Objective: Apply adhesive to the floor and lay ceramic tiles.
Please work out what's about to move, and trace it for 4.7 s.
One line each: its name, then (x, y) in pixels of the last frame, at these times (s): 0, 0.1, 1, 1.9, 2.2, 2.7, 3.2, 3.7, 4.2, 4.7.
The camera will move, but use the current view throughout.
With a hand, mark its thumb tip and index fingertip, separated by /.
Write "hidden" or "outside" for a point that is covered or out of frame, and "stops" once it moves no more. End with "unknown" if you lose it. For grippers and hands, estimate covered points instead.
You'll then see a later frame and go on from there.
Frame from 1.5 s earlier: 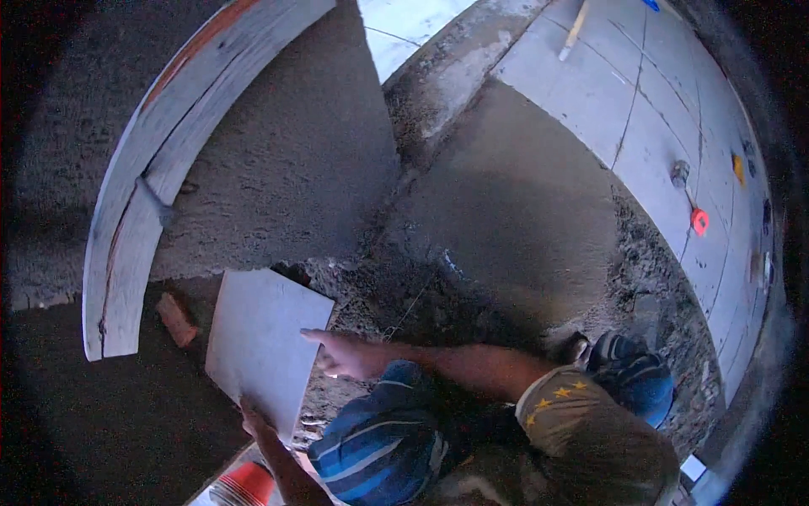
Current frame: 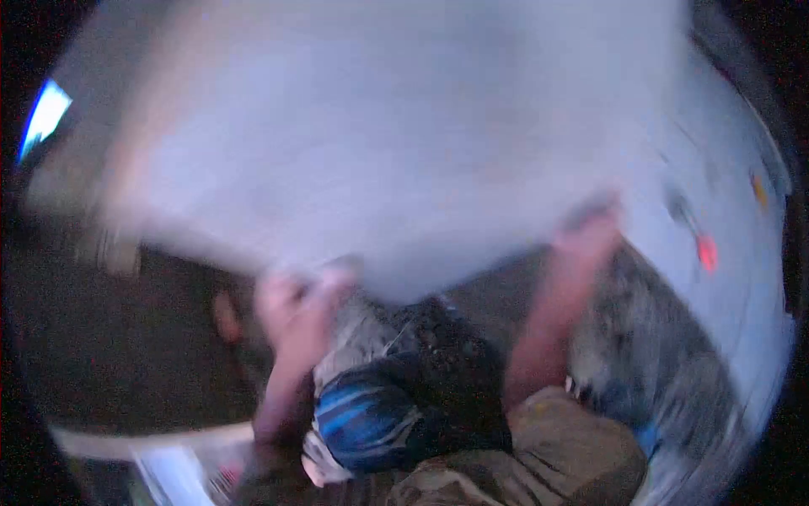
large square ceramic tile: (392, 133) (543, 154) (510, 258) (504, 240) stops
left hand: (337, 288)/(334, 275) (445, 269)/(446, 248) (459, 303)/(460, 301) (442, 277)/(442, 285) (443, 273)/(442, 281) (442, 287)/(440, 282) (440, 284)/(436, 282) (445, 283)/(440, 284) (447, 282)/(437, 290) (441, 277)/(439, 279)
right hand: (577, 201)/(597, 195) (611, 246)/(623, 229) (612, 252)/(609, 255) (585, 232)/(588, 238) (589, 228)/(591, 237) (587, 228)/(595, 241) (585, 237)/(591, 245) (588, 239)/(592, 246) (585, 234)/(591, 242) (583, 231)/(590, 240)

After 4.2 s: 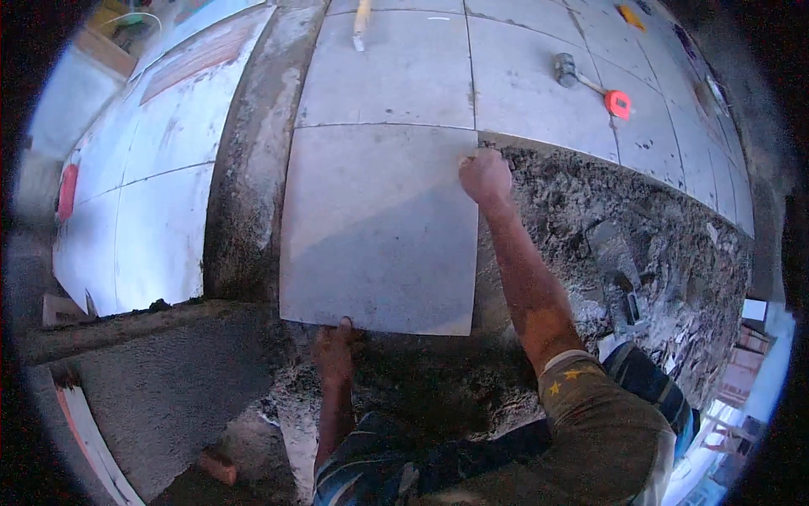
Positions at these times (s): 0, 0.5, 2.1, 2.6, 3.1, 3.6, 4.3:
right hand: (465, 159)/(477, 161) (461, 157)/(475, 160) (487, 149)/(491, 151) (479, 148)/(491, 151) (484, 151)/(489, 151) (484, 152)/(485, 148) (474, 153)/(485, 158)

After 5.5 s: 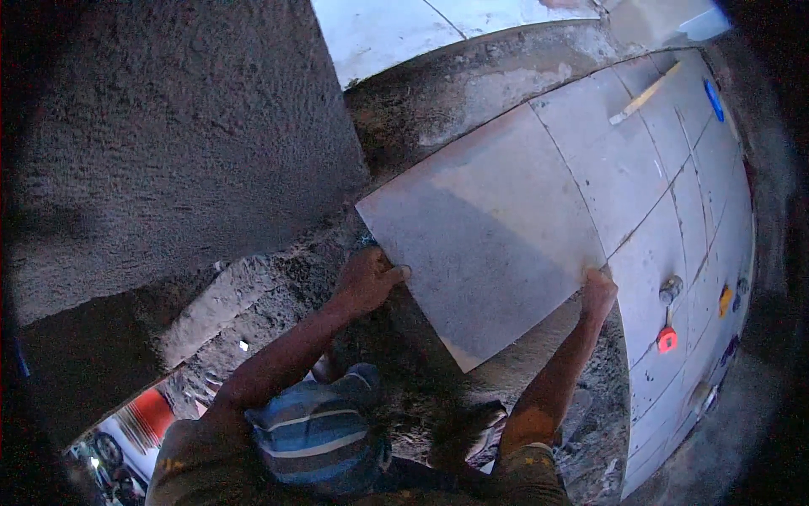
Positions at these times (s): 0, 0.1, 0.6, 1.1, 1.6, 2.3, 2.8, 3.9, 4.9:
large square ceramic tile: (483, 234) (494, 236) (527, 247) (511, 235) (497, 229) (504, 237) outside hidden hidden
right hand: (588, 266)/(588, 273) (591, 271)/(592, 278) (582, 261)/(581, 274) (578, 259)/(580, 268) (585, 264)/(584, 273) (607, 270)/(605, 273) (630, 437)/(620, 430) outside unknown

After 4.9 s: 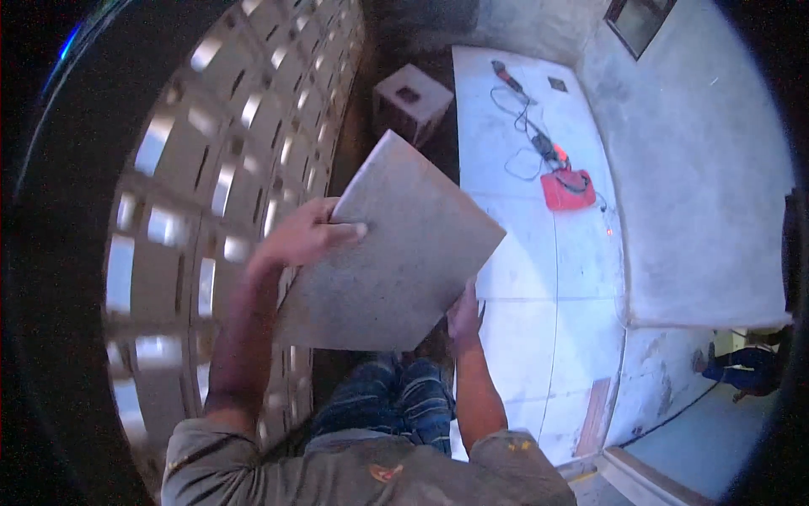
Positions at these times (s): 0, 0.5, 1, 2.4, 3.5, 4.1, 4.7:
large square ceramic tile: (386, 253) (409, 99) (404, 81) (407, 78) (404, 96) stops
red and black angle grinder: (508, 78) (508, 78) (508, 78) (467, 58) (389, 58) stops
left hand: (364, 236)/(365, 228) (390, 85)/(378, 86) (371, 84)/(364, 86) (445, 75)/(438, 76) (389, 67)/(376, 71) stops
right hand: (472, 280)/(459, 273) (463, 136)/(460, 145) (441, 111)/(437, 116) (476, 77)/(474, 77) (395, 71)/(392, 65) stops

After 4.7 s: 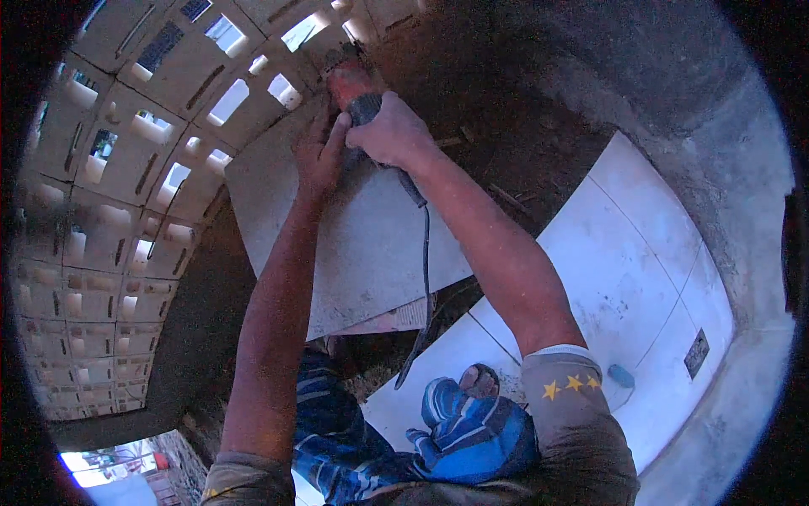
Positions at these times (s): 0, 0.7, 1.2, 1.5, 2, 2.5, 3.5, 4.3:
right hand: (352, 138)/(388, 108) (355, 137)/(384, 111) (354, 137)/(385, 113) (355, 137)/(382, 113) (348, 140)/(383, 102) (361, 135)/(372, 123) stops

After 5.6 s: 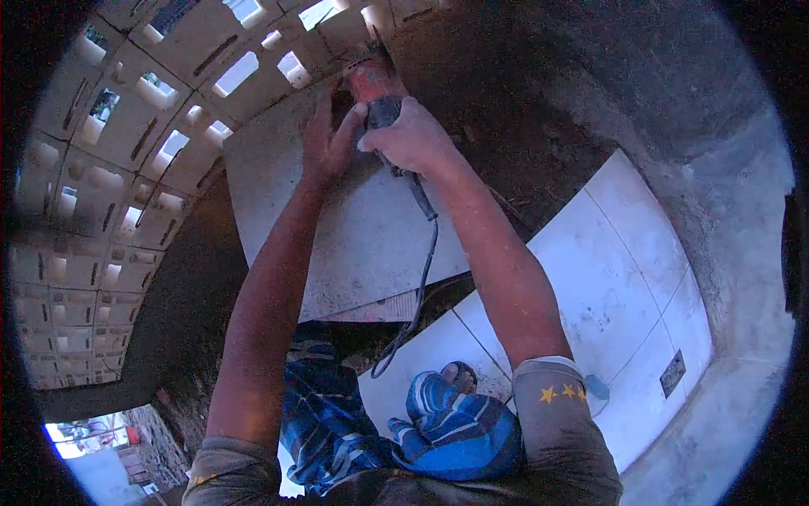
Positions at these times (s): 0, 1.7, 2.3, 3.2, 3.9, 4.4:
red and black angle grinder: (377, 94) (381, 108) (385, 114) (395, 128) (400, 139) (400, 151)
left hand: (361, 105)/(348, 86) (360, 107)/(346, 89) (361, 109)/(346, 90) (360, 106)/(346, 91) (358, 122)/(344, 93) (360, 117)/(344, 91)
right hand: (370, 142)/(390, 127) (371, 164)/(406, 131) (377, 170)/(415, 133) (391, 187)/(424, 157) (399, 201)/(427, 169) (402, 216)/(433, 180)

